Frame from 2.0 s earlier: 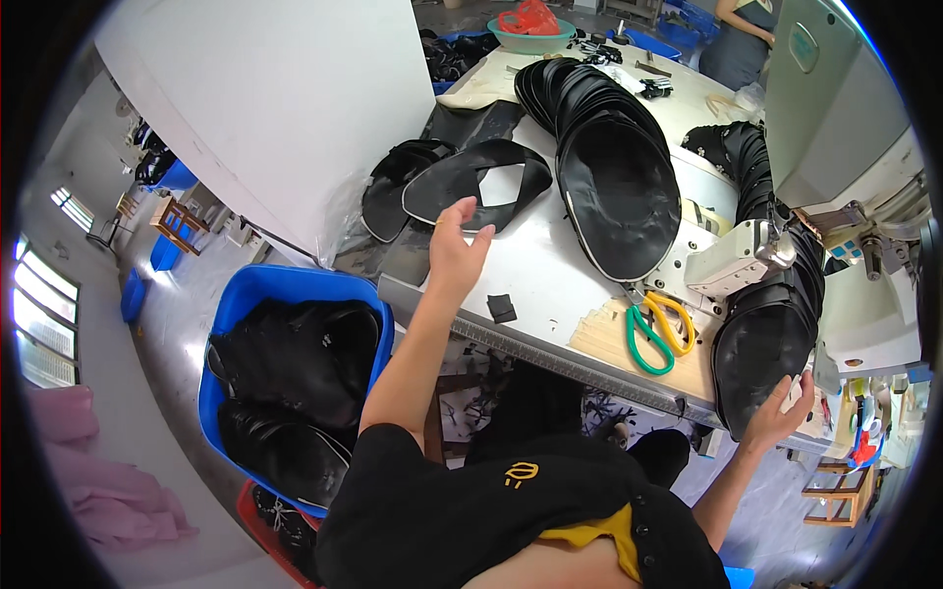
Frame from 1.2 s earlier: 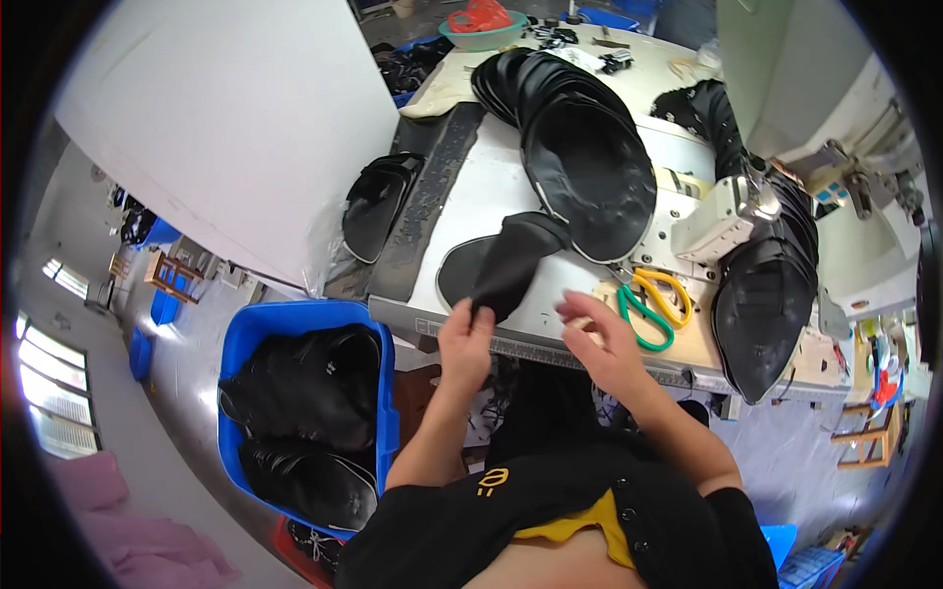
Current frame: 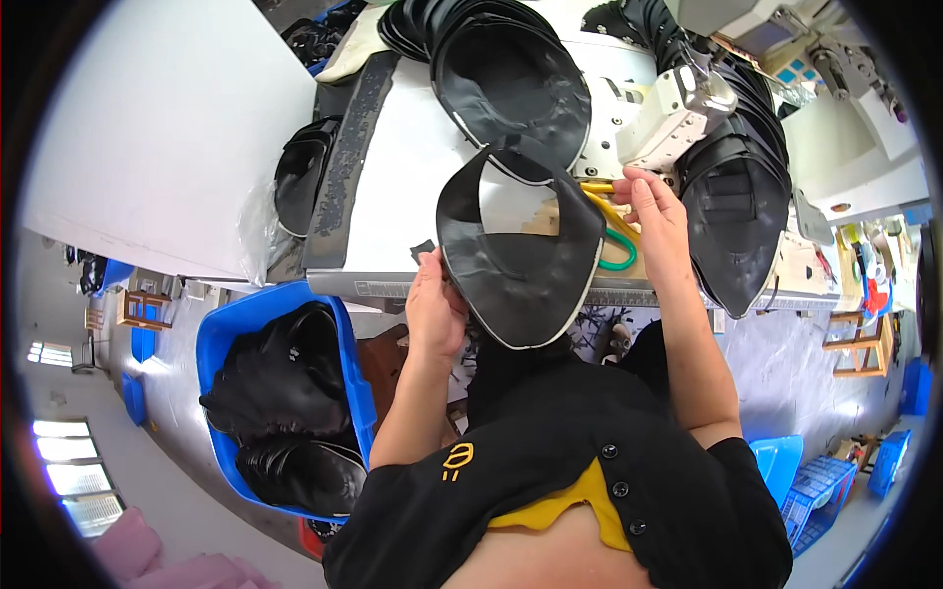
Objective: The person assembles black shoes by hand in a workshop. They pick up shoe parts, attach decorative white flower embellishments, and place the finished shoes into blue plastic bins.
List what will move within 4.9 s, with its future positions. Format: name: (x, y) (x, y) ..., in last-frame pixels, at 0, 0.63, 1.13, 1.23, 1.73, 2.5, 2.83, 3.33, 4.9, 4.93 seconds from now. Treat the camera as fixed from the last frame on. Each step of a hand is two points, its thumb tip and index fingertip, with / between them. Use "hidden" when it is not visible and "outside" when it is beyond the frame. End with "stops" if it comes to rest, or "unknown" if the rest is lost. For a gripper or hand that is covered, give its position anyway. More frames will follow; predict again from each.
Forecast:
black shoe upper with sewn insole: (520, 253) (621, 253) (730, 213) (718, 205) (729, 230) stops
bundle of black shoe uppers with flowers: (302, 177) (302, 177) (302, 177) (302, 177) (302, 177) (329, 152) (275, 132) (455, 230) (476, 333) (476, 336)
left hand: (426, 253)/(459, 240) (531, 323)/(526, 278) (570, 311)/(578, 288) (554, 311)/(562, 289) (320, 166)/(310, 161) (307, 107)/(321, 134) (200, 161)/(268, 91) (522, 285)/(509, 238) (528, 360)/(525, 303) (535, 360)/(533, 305)
right hand: (634, 181)/(621, 172) (691, 218)/(688, 207) (775, 174)/(778, 168) (756, 166)/(767, 159) (755, 206)/(760, 196) (534, 287)/(535, 255) (531, 280)/(533, 254) (525, 225)/(527, 186) (567, 310)/(539, 285) (567, 311)/(543, 285)

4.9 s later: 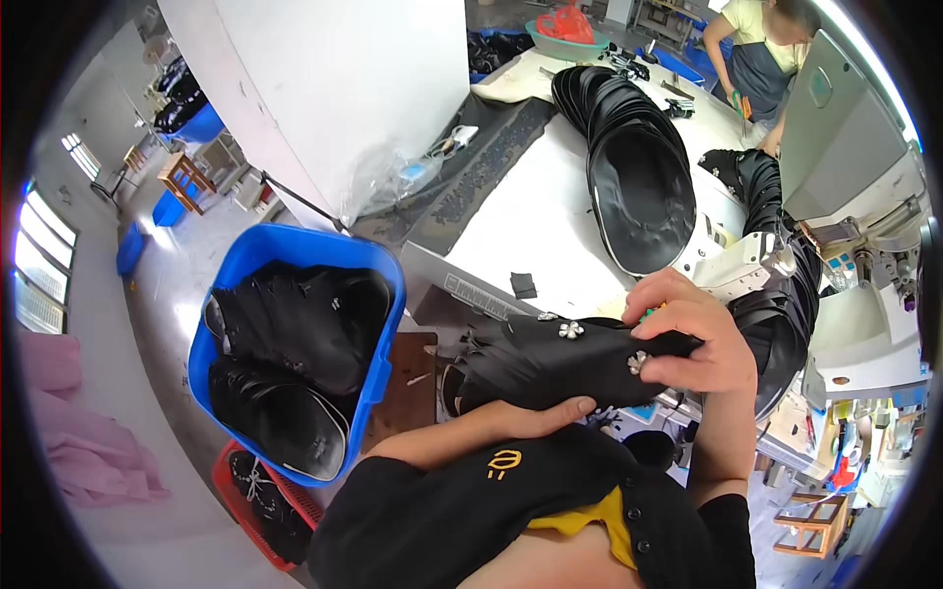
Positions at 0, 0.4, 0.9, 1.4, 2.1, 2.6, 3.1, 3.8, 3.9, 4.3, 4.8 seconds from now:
bundle of black shoe uppers with flowers: (557, 361) (576, 374) (566, 377) (550, 269) (545, 278) (610, 268) (598, 259) (572, 264) (569, 263) (554, 265) (451, 269)
left hand: (585, 400)/(595, 360) (602, 418)/(614, 395) (604, 433)/(616, 396) (541, 330)/(562, 299) (531, 300)/(537, 264) (596, 291)/(601, 261) (599, 310)/(593, 263) (567, 321)/(565, 278) (563, 321)/(562, 280) (549, 312)/(546, 272) (446, 290)/(437, 242)
right hand: (647, 363)/(645, 336) (689, 361)/(688, 355) (646, 444)/(643, 372) (595, 369)/(605, 340) (595, 383)/(607, 336) (612, 339)/(670, 297) (591, 346)/(641, 296) (564, 355)/(598, 305) (562, 355)/(595, 306) (588, 351)/(620, 304) (710, 262)/(691, 244)

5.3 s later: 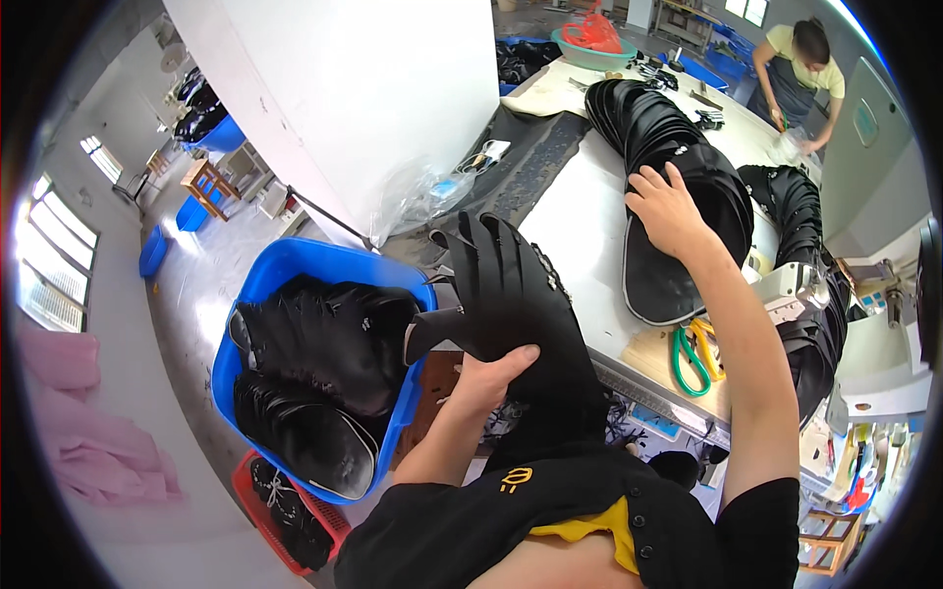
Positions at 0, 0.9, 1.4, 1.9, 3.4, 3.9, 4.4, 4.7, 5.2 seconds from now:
bundle of black shoe uppers with flowers: (513, 306) (517, 313) (406, 329) (447, 316) (490, 343) (494, 345) (487, 368) (505, 382) (476, 442)
small bunch of black shoe uppers: (675, 243) (667, 256) (628, 230) (558, 243) stops
left hand: (536, 349)/(532, 313) (532, 345)/(521, 305) (424, 386)/(411, 317) (469, 343)/(456, 303) (468, 389)/(473, 356) (480, 400)/(489, 367) (499, 403)/(499, 369) (515, 419)/(527, 380) (360, 424)/(411, 382)
right hand: (646, 208)/(637, 199) (724, 219)/(748, 183) (676, 152)/(683, 136) (546, 399)/(527, 332) (573, 408)/(552, 391) (580, 414)/(555, 389) (603, 411)/(596, 390) (684, 387)/(679, 365) (785, 472)/(784, 449)

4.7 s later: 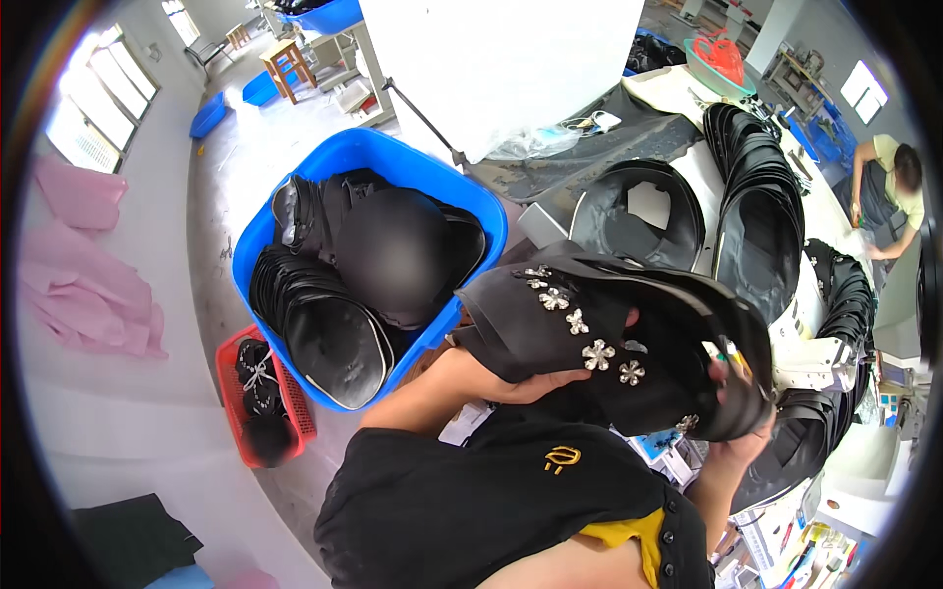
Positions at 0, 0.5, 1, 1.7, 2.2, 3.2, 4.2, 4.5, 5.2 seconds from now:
bundle of black shoe uppers with flowers: (567, 336) (555, 384) (614, 258) (622, 255) (602, 227) (668, 216) stops
left hand: (584, 373)/(613, 337) (431, 324)/(498, 297) (579, 154)/(606, 174) (619, 217)/(617, 185) (606, 165)/(639, 166) (735, 257)/(762, 210) (709, 369)/(752, 361) (639, 394)/(678, 395) (628, 389)/(655, 407)
right hand: (726, 404)/(726, 382) (760, 528)/(767, 507) (779, 521)/(780, 502) (771, 521)/(776, 490) (770, 532)/(776, 488) (809, 255)/(811, 244) (677, 561)/(681, 559) (777, 546)/(781, 549) (779, 524)/(785, 532)

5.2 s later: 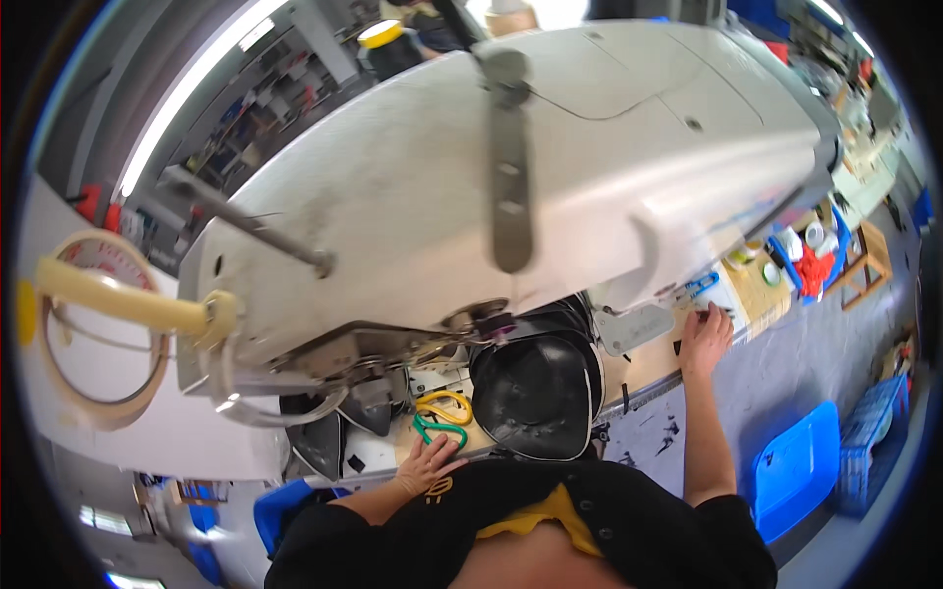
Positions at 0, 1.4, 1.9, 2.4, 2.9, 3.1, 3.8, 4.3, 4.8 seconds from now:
bundle of black shoe uppers with flowers: (314, 439) (334, 411) (274, 388) (297, 369) (363, 378) (366, 390) (355, 386) (375, 344) (367, 340)
long nested stack of black shoe uppers: (365, 405) (365, 405) (365, 405) (365, 405) (365, 405) (365, 405) (357, 308) (368, 294) (346, 312)
left hand: (443, 467)/(465, 455) (312, 383)/(292, 360) (268, 376)/(263, 345) (313, 390)/(289, 340) (359, 393)/(354, 377) (366, 413)/(365, 404) (284, 286)/(283, 291) (305, 244)/(311, 244) (260, 279)/(286, 280)
right hand: (695, 314)/(713, 303) (444, 421)/(436, 403) (320, 455)/(320, 381) (354, 374)/(348, 338) (413, 372)/(413, 342) (419, 396)/(417, 356) (375, 345)/(381, 362) (341, 285)/(346, 291) (319, 327)/(320, 316)

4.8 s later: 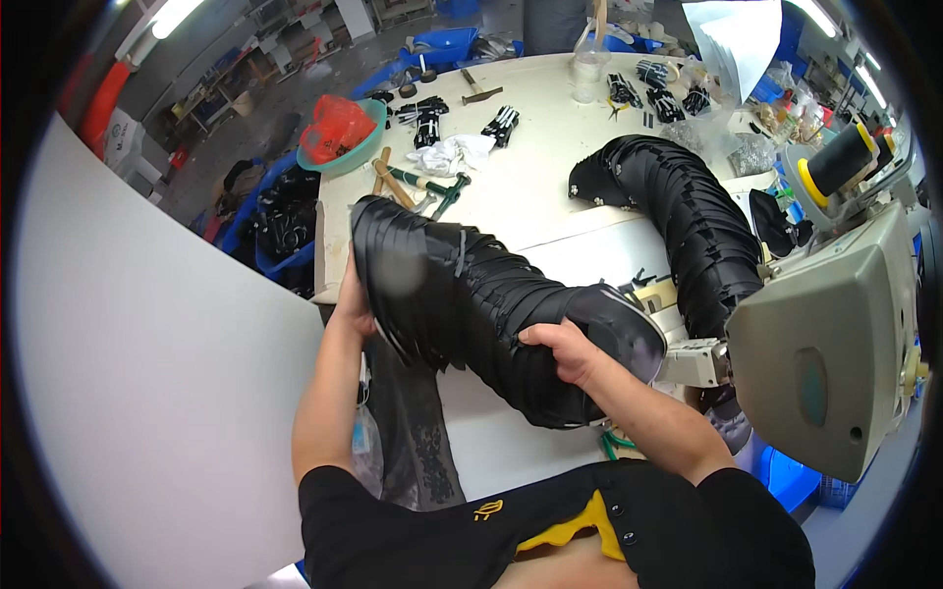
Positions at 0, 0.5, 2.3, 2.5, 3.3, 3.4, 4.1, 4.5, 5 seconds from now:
bundle of black shoe uppers with flowers: (592, 353) (561, 364) (808, 480) (816, 478) hidden hidden hidden hidden hidden
long nested stack of black shoe uppers: (494, 306) (471, 451) (794, 434) (809, 426) (810, 439) (796, 455) (782, 458) (791, 450) (796, 447)
left hand: (356, 247)/(401, 253) (390, 496)/(412, 487) (757, 364)/(744, 359) (775, 367)/(764, 363) (821, 435)/(813, 440) (800, 453)/(800, 450) (803, 462)/(792, 459) (802, 457)/(804, 451) (811, 445)/(805, 438)
right hand: (524, 337)/(508, 318) (514, 434)/(510, 404) (848, 468)/(847, 459) (852, 457)/(850, 450) (801, 461)/(801, 454) (791, 470)/(791, 464) (770, 470)/(770, 465) (775, 471)/(774, 468) (790, 467)/(787, 466)

